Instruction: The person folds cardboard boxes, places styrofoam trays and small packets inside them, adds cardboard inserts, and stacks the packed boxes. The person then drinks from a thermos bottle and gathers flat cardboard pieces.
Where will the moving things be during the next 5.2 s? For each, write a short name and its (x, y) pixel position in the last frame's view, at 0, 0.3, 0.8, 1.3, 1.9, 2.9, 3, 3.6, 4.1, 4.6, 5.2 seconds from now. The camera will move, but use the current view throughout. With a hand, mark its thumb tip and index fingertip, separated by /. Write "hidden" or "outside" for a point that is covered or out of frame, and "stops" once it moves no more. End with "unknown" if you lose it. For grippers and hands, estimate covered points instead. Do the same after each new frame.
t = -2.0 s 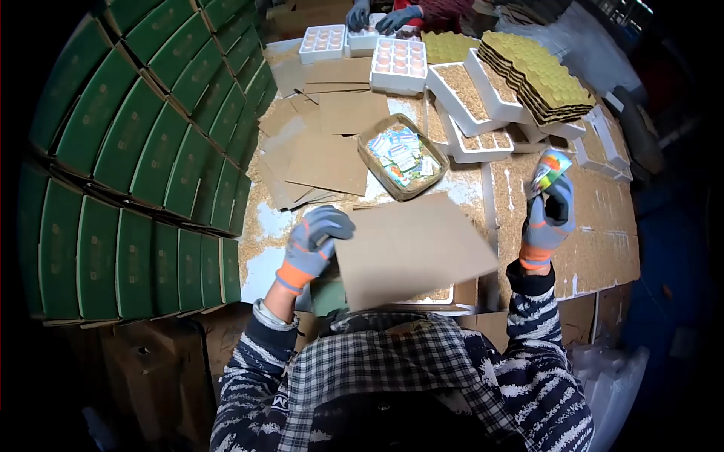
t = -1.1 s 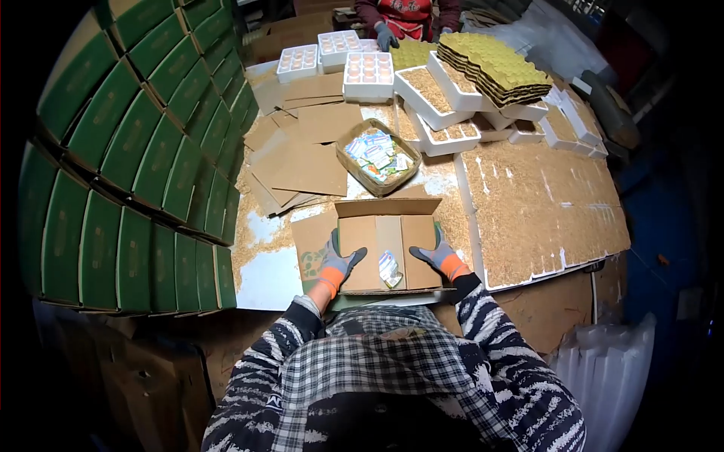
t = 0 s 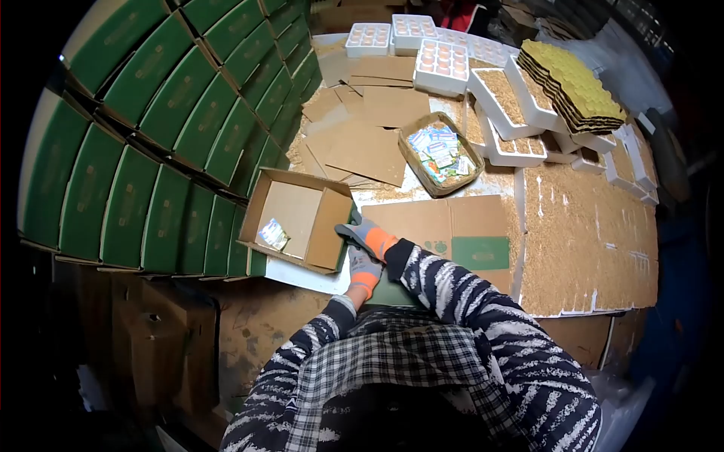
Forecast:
green and brown cardboard box: (436, 240) (426, 254) (459, 229) (451, 258) (463, 233) (447, 252) (448, 251) (437, 266) (452, 253) stops
styrofoam tray filled with husks: (557, 282) (557, 282) (557, 282) (557, 282) (557, 282) (556, 282) (566, 282) (447, 243) (444, 256) stops
brown cardboard insert sheet: hidden hidden hidden hidden hidden hidden hidden (368, 145) (368, 145) (367, 143) (359, 101)
left hand: (385, 263)/(367, 243) (382, 250)/(360, 225) (430, 227)/(426, 197) (440, 217)/(449, 205) (373, 217)/(376, 192) (418, 226)/(416, 201) (412, 225)/(408, 202) (405, 233)/(395, 203) (408, 217)/(403, 186) (375, 131)/(353, 109) (333, 115)/(332, 103)
right hand: (341, 227)/(349, 206) (460, 216)/(473, 185) (490, 240)/(495, 221) (447, 303)/(440, 287) (483, 267)/(492, 236) (565, 311)/(584, 314) (576, 315)/(596, 310) (482, 244)/(511, 206) (450, 173)/(452, 166) (439, 160)/(437, 161) (535, 146)/(534, 139)

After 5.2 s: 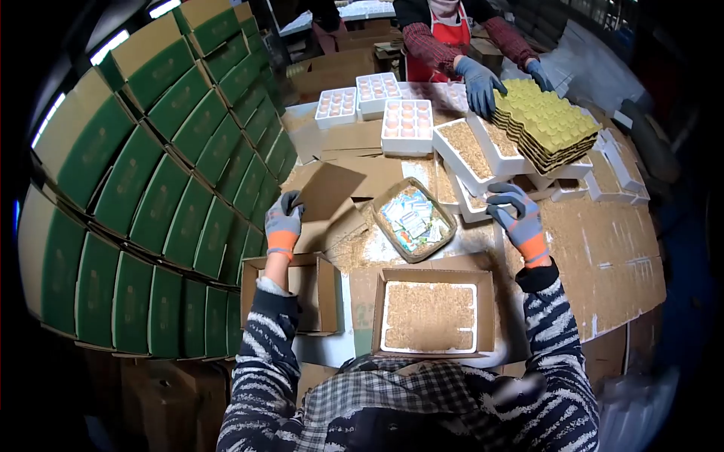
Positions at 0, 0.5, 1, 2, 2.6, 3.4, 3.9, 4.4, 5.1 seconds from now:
brown cardboard insert sheet: (322, 190) (451, 329) (440, 337) (420, 319) (422, 317) (406, 277) (422, 265) (427, 258) (487, 268)
small colorful packet: (493, 203) (518, 275) (494, 327) (443, 316) (445, 308) (489, 296) (471, 290) hidden hidden
brown cardboard insert sheet: hidden hidden hidden hidden hidden (398, 279) (397, 270) (393, 298) (336, 147)
left hand: (300, 208)/(298, 195) (405, 312)/(405, 310) (387, 306)/(400, 296) (398, 294)/(385, 263) (392, 288)/(388, 261) (364, 269)/(364, 257) (386, 281)/(380, 254) (378, 261)/(371, 210) (310, 200)/(314, 175)
right hand: (494, 210)/(491, 204) (525, 313)/(531, 312) (480, 362)/(485, 335) (434, 346)/(425, 320) (437, 335)/(426, 318) (498, 299)/(488, 281) (457, 315)/(468, 296) (480, 318)/(474, 301) (502, 326)/(502, 304)

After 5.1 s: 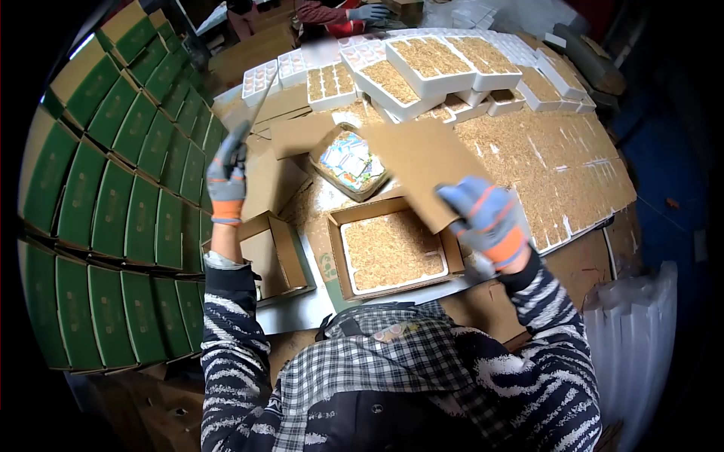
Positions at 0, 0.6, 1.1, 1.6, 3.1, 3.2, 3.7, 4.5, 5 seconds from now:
green and brown cardboard box: (394, 249) (394, 249) (395, 246) (386, 248) (235, 259) stops
brown cardboard insert sheet: (424, 167) (386, 250) (222, 271) stops
small colorful packet: hidden (391, 242) (226, 254) stops
brown cardboard insert sheet: (260, 107) (293, 177) stops
green and brown cardboard box: (326, 267) (326, 267) (326, 267) (326, 267) (381, 285) (383, 285) (393, 249) (404, 237) (401, 251)
left hand: (241, 153)/(239, 128) (319, 251)/(306, 228) (358, 259)/(347, 246) (365, 253)/(349, 242) (360, 280)/(345, 252) (359, 277)/(345, 250) (362, 264)/(351, 237) (366, 243)/(370, 222) (336, 184)/(336, 175)
right hand: (456, 218)/(445, 191) (378, 265)/(378, 231) (446, 229)/(440, 218) (419, 246)/(433, 215) (391, 326)/(394, 296) (397, 310)/(398, 281) (420, 246)/(415, 226) (419, 226)/(414, 198) (436, 265)/(420, 248)

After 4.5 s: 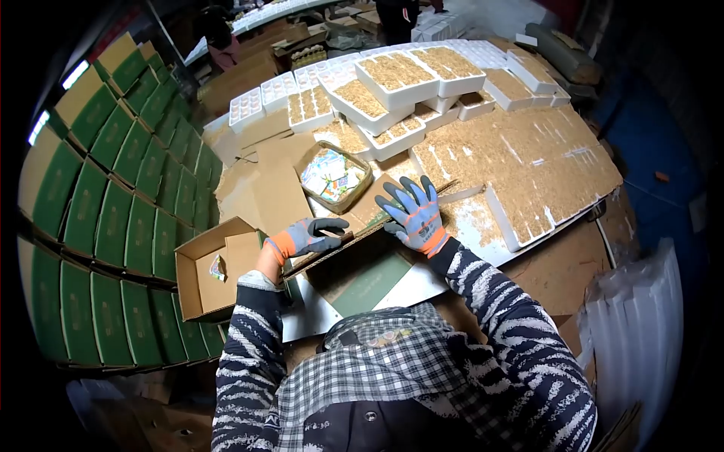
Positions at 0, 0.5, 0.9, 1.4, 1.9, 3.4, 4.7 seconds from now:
green and brown cardboard box: (368, 232) (360, 243) (375, 247) (357, 203) (369, 242) (382, 259) (386, 248)
styrofoam tray filled with husks: (450, 166) (450, 166) (450, 166) (450, 166) (450, 168) (365, 236) (374, 237)
left hand: (340, 244)/(344, 227) (309, 193)/(310, 186) (353, 253)/(362, 246) (315, 230)/(306, 205) (363, 289)/(372, 272) (333, 257)/(318, 231) (289, 209)/(287, 212)
right hand: (389, 226)/(380, 200) (402, 257)/(387, 243) (390, 281)/(365, 265) (407, 224)/(405, 209) (454, 189)/(477, 195) (404, 226)/(408, 191) (357, 130)/(355, 128)

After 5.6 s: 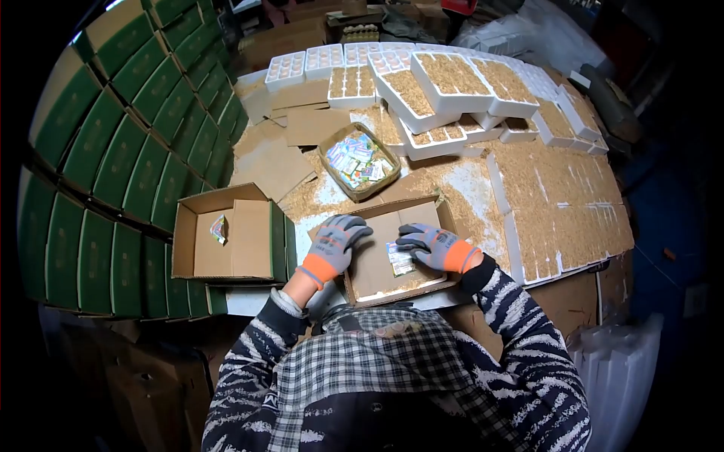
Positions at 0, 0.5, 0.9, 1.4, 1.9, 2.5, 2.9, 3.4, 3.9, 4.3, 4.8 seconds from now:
brown cardboard insert sheet: (387, 251) (196, 230) stops
green and brown cardboard box: (396, 252) (392, 250) (392, 257) (384, 244) (235, 218) (207, 226) stops
green and brown cardboard box: (407, 194) (407, 194) (407, 194) (407, 194) (407, 194) (385, 246) (397, 246) (413, 207) (415, 215) (407, 249) (416, 222)
left hand: (348, 242)/(365, 229) (342, 252)/(338, 231) (361, 254)/(347, 244) (319, 251)/(318, 234) (207, 281)/(194, 270) (337, 306)/(338, 284) (360, 244)/(350, 225) (369, 212)/(365, 198) (361, 202)/(358, 183) (384, 251)/(394, 235) (309, 218)/(308, 212)
right hand: (415, 255)/(401, 243) (426, 253)/(417, 244) (429, 244)/(434, 217) (421, 222)/(425, 198) (271, 208)/(288, 171) (394, 283)/(402, 250) (429, 256)/(449, 222) (435, 217)/(442, 197) (457, 251)/(455, 245) (415, 258)/(407, 238) (425, 244)/(420, 213)

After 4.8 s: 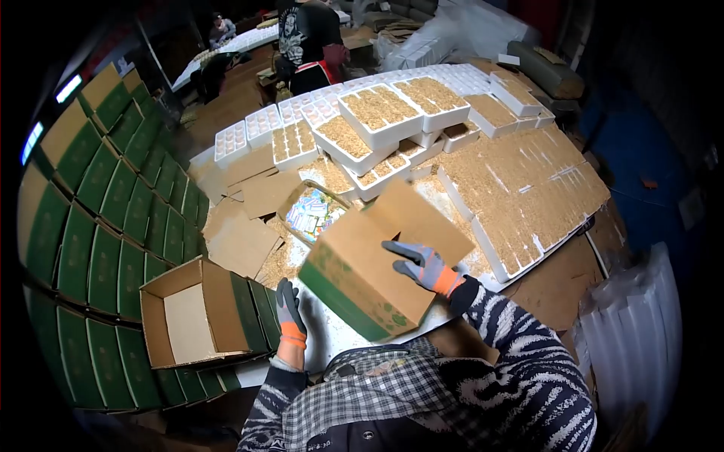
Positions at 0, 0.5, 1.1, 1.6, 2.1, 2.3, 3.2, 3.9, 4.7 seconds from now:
green and brown cardboard box: (379, 262) (357, 279) (359, 265) (389, 302) (373, 278) stops
styrofoam tray filled with husks: (381, 113) (381, 113) (382, 134) (375, 248) (372, 284) (377, 287) (377, 287) (377, 287) hidden
brown cardboard insert sheet: (242, 243) (242, 243) (242, 243) (242, 243) (242, 243) (242, 243) (247, 249) (259, 239) (361, 276)
small colorful packet: hidden hidden hidden hidden hidden hidden (343, 190) (387, 196) (381, 286)
left hand: (285, 284)/(283, 278) (356, 328)/(361, 315) (312, 277)/(302, 264) (319, 271)/(312, 262) (326, 301)/(310, 272) (326, 285)/(305, 265) (281, 257)/(268, 247) (264, 239)/(262, 226) (369, 317)/(382, 300)
right hand: (391, 280)/(378, 253) (431, 264)/(433, 264) (414, 145)/(410, 142) (413, 231)/(409, 192) (407, 273)/(404, 264) (345, 248)/(343, 243) (349, 191)/(344, 188) (400, 205)/(394, 199) (402, 286)/(385, 281)

